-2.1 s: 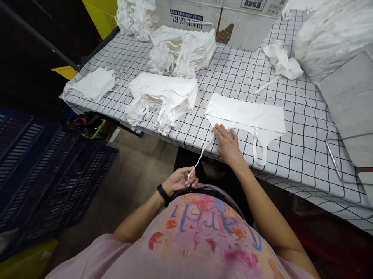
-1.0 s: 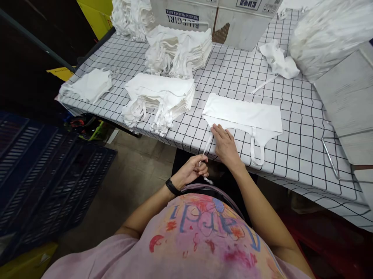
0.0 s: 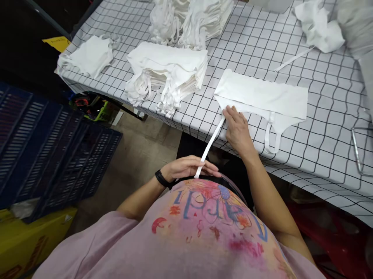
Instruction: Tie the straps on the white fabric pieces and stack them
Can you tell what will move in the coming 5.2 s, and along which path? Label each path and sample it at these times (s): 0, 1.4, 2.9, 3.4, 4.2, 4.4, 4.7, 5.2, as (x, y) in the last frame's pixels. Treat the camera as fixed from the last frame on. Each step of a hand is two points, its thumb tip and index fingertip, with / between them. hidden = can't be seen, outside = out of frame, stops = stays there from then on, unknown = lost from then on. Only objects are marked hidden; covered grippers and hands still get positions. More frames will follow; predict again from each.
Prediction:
white camisole top with straps: (262, 99) (265, 91) (267, 92) (267, 92) (260, 94) stops
left hand: (207, 163)/(218, 170) (228, 110)/(230, 111) (242, 92)/(234, 101) (242, 92)/(234, 102) (219, 92)/(218, 92) (224, 85)/(222, 85) (229, 78)/(228, 65) (227, 77)/(229, 69)
right hand: (232, 126)/(221, 110) (237, 112)/(235, 116) (243, 97)/(241, 101) (245, 96)/(245, 101) (283, 113)/(280, 108) (313, 105)/(302, 108) (298, 96)/(306, 98) (305, 93)/(309, 90)

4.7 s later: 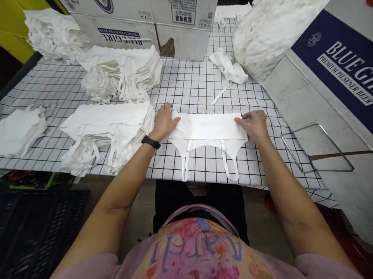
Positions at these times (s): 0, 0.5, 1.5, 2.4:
white camisole top with straps: (208, 129) (209, 129) (206, 160) (203, 189)
left hand: (178, 119)/(174, 109) (176, 120)/(174, 114) (160, 171)/(166, 170) (149, 198)/(155, 198)
right hand: (237, 120)/(244, 119) (241, 118)/(242, 114) (251, 182)/(247, 180) (256, 211)/(250, 209)

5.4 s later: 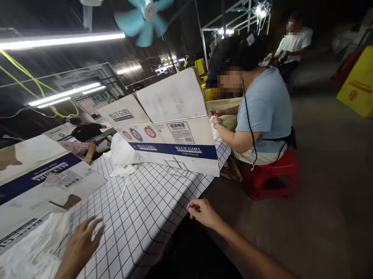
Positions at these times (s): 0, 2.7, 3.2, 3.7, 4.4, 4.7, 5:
bundle of white fabric pieces: hidden hidden (248, 184) (144, 166) (131, 186) (127, 189) (129, 189)

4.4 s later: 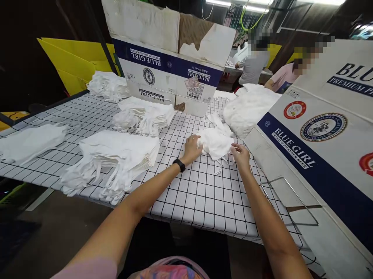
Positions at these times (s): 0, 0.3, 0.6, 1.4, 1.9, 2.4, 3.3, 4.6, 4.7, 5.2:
bundle of white fabric pieces: (216, 143) (212, 141) (212, 143) (216, 137) (211, 139) (209, 149) stops
white camisole top with straps: hidden hidden hidden (237, 111) (248, 132) (218, 177) (217, 175) (214, 201) (208, 201) (201, 195)
left hand: (201, 146)/(201, 138) (207, 164)/(209, 157) (206, 158)/(208, 154) (212, 149)/(215, 141) (198, 132)/(202, 134) (218, 230)/(222, 229) (219, 200)/(213, 190) (210, 206)/(205, 209) (204, 194)/(201, 201) (195, 184)/(200, 185)
right hand: (230, 146)/(231, 145) (210, 151)/(212, 151) (214, 139)/(217, 143) (270, 83)/(270, 87) (277, 113)/(276, 117) (240, 169)/(242, 166) (229, 195)/(226, 194) (223, 173)/(225, 180) (220, 176)/(221, 176) (203, 210)/(218, 188)

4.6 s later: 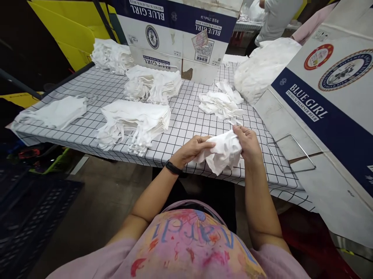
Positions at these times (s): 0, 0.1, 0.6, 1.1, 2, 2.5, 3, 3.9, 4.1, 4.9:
white camisole top with straps: (221, 151) (216, 152) (211, 146) (216, 146) (216, 148) (213, 154) (231, 125) (233, 111) (228, 112) (220, 137)
left hand: (219, 145)/(215, 151) (214, 136)/(211, 145) (207, 127)/(211, 133) (208, 152)/(203, 132) (202, 132)/(208, 133) (218, 124)/(226, 121) (225, 144)/(217, 137) (181, 99)/(182, 99) (182, 101)/(180, 102) (224, 133)/(227, 117)
right hand: (231, 125)/(232, 133) (228, 129)/(228, 130) (212, 156)/(226, 137) (241, 146)/(239, 139) (237, 143)/(234, 138) (218, 128)/(217, 122) (245, 88)/(245, 91) (281, 91)/(294, 91) (275, 93)/(287, 96) (219, 122)/(213, 127)

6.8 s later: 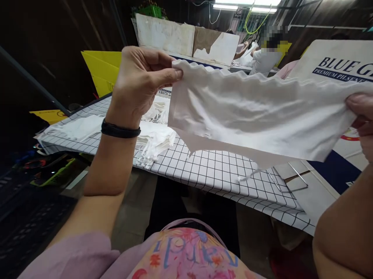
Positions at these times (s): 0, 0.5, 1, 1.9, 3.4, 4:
white camisole top with straps: (256, 116) (220, 173) (204, 152) (202, 151) (204, 151) (205, 150)
left hand: (184, 76)/(181, 67) (172, 134)/(172, 130) (182, 136)/(184, 136) (228, 166)/(233, 159) (229, 167)/(233, 159) (227, 159)/(230, 154)

